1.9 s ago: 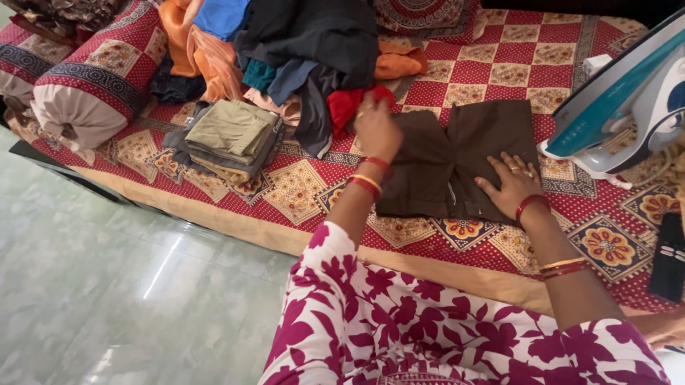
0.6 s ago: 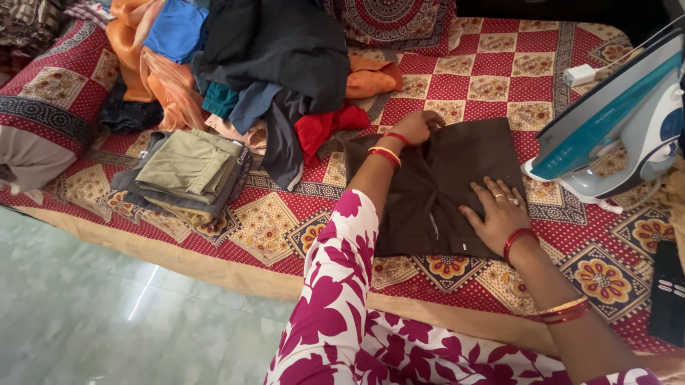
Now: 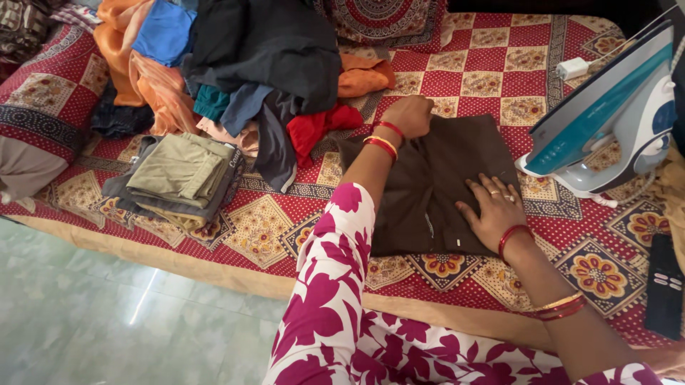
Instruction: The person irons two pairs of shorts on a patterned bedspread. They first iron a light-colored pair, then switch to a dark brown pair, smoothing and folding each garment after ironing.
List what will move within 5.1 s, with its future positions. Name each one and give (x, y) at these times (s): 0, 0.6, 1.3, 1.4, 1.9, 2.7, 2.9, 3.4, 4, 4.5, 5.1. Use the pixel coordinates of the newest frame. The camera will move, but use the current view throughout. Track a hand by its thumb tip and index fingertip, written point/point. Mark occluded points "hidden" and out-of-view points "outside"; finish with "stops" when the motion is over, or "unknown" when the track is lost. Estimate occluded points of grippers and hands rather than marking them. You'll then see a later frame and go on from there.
left hand: (429, 116)/(427, 114) (475, 125)/(458, 118) (467, 121)/(471, 109) (438, 123)/(441, 116) (429, 153)/(409, 149) (423, 132)/(415, 130) (428, 133)/(417, 131) (428, 132)/(417, 123) (428, 132)/(417, 124) (419, 128)/(406, 128) (409, 127)/(407, 128)
right hand: (459, 206)/(471, 181) (463, 202)/(470, 184) (464, 205)/(468, 183) (464, 205)/(469, 183) (465, 205)/(469, 183) (464, 205)/(469, 184) (464, 205)/(468, 184) (463, 206)/(472, 184) (503, 200)/(520, 179) (506, 200)/(520, 179) (484, 169)/(491, 159)

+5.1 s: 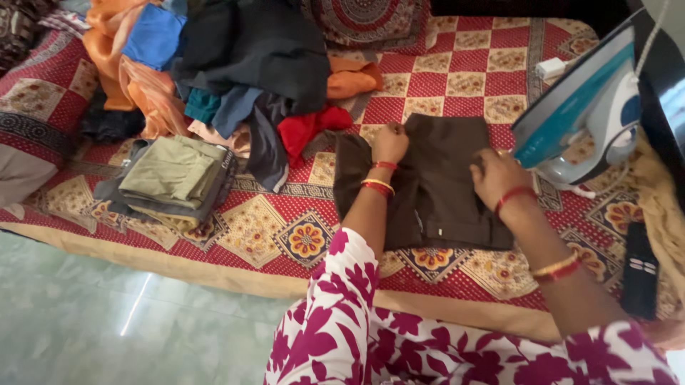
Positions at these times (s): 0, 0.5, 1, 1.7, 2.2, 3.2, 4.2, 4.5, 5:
left hand: (402, 127)/(401, 129) (418, 129)/(408, 125) (413, 121)/(405, 123) (437, 151)/(441, 143) (466, 168)/(451, 146) (456, 158)/(443, 136) (481, 180)/(468, 148) (495, 202)/(474, 158) (434, 148)/(426, 123)
right hand: (475, 166)/(482, 156) (484, 116)/(484, 111) (475, 124)/(479, 110) (502, 230)/(515, 205) (510, 216)/(522, 194) (484, 158)/(485, 142) (474, 167)/(468, 145) (504, 215)/(507, 194) (504, 217)/(510, 198)

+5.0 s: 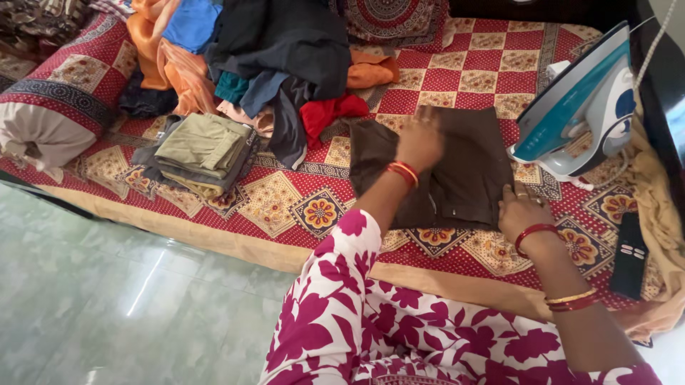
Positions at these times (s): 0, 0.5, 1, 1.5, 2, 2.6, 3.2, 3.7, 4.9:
teal and white iron: (579, 110) (579, 110) (579, 110) (577, 101) (513, 182) (458, 160) (480, 180) (457, 148) (480, 143)
left hand: (439, 135)/(433, 112) (500, 164)/(485, 130) (482, 212)/(484, 183) (463, 234)/(465, 211) (451, 224)/(455, 211) (439, 223)/(444, 217) (447, 189)/(440, 170) (442, 188)/(434, 167) (444, 201)/(442, 183)
right hand: (502, 202)/(508, 186) (503, 202)/(509, 184) (530, 185)/(562, 167) (576, 142)/(611, 126) (506, 139)/(542, 156) (449, 125)/(481, 135) (473, 144)/(509, 163) (447, 113)/(479, 118) (478, 104)/(506, 111)

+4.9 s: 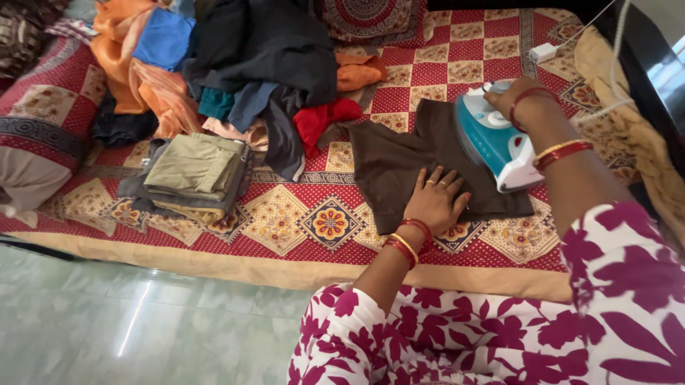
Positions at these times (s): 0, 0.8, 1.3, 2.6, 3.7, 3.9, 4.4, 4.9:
teal and white iron: (496, 134) (505, 134) (520, 145) (516, 196) (525, 157) (521, 149) stops
left hand: (467, 196)/(459, 178) (464, 194)/(458, 176) (459, 189)/(451, 159) (443, 189)/(437, 170) (412, 160)/(402, 145) (375, 146)/(370, 138) (409, 118)/(385, 109) (409, 124)/(405, 116)
right hand: (487, 94)/(513, 99) (499, 95)/(525, 99) (504, 101)/(539, 110) (492, 156)/(528, 162) (511, 118)/(545, 124) (509, 108)/(544, 116) (511, 112)/(546, 132) (510, 113)/(543, 131)

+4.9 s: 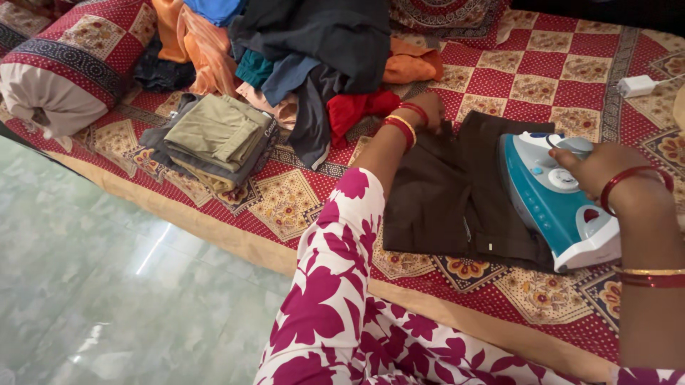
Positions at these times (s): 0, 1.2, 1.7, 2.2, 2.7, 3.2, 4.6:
dark brown shorts: (468, 192) (470, 191) (451, 194) stops
teal and white iron: (557, 196) (556, 194) (549, 197) (510, 220) (446, 205) (444, 203) (474, 234)
left hand: (438, 131)/(436, 121) (423, 103)/(415, 93) (417, 199)/(406, 157) (394, 209)/(371, 175) (382, 212)/(373, 180) (387, 204)/(367, 174) (396, 192)/(385, 168)
right hand: (554, 153)/(589, 183) (556, 153)/(596, 169) (547, 155)/(584, 176) (508, 183)/(546, 214) (433, 160)/(465, 176) (423, 165)/(450, 190) (453, 193)/(497, 219)

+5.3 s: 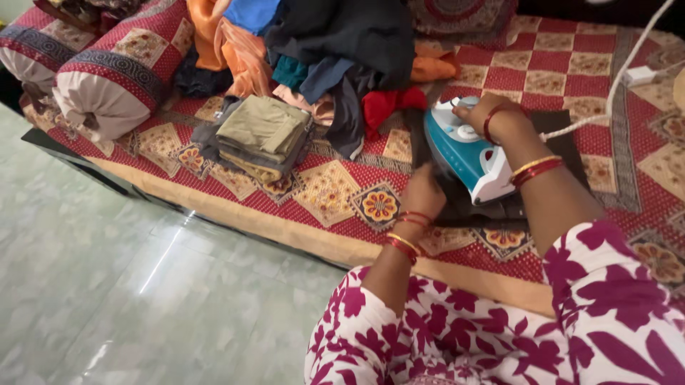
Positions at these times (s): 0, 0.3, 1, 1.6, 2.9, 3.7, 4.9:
teal and white iron: (467, 148) (491, 184) (442, 149) (532, 197) (554, 197) (535, 144) (602, 155)
left hand: (433, 178)/(434, 167) (406, 161)/(406, 148) (396, 156)/(395, 142) (426, 168)/(430, 153) (474, 207)/(462, 185) (493, 211)/(481, 184) (493, 212)/(483, 184)
right hand: (454, 110)/(481, 120) (470, 147)/(482, 166) (424, 113)/(449, 132) (521, 158)/(559, 176) (538, 160)/(573, 179) (530, 103)/(557, 117) (608, 112)/(639, 131)

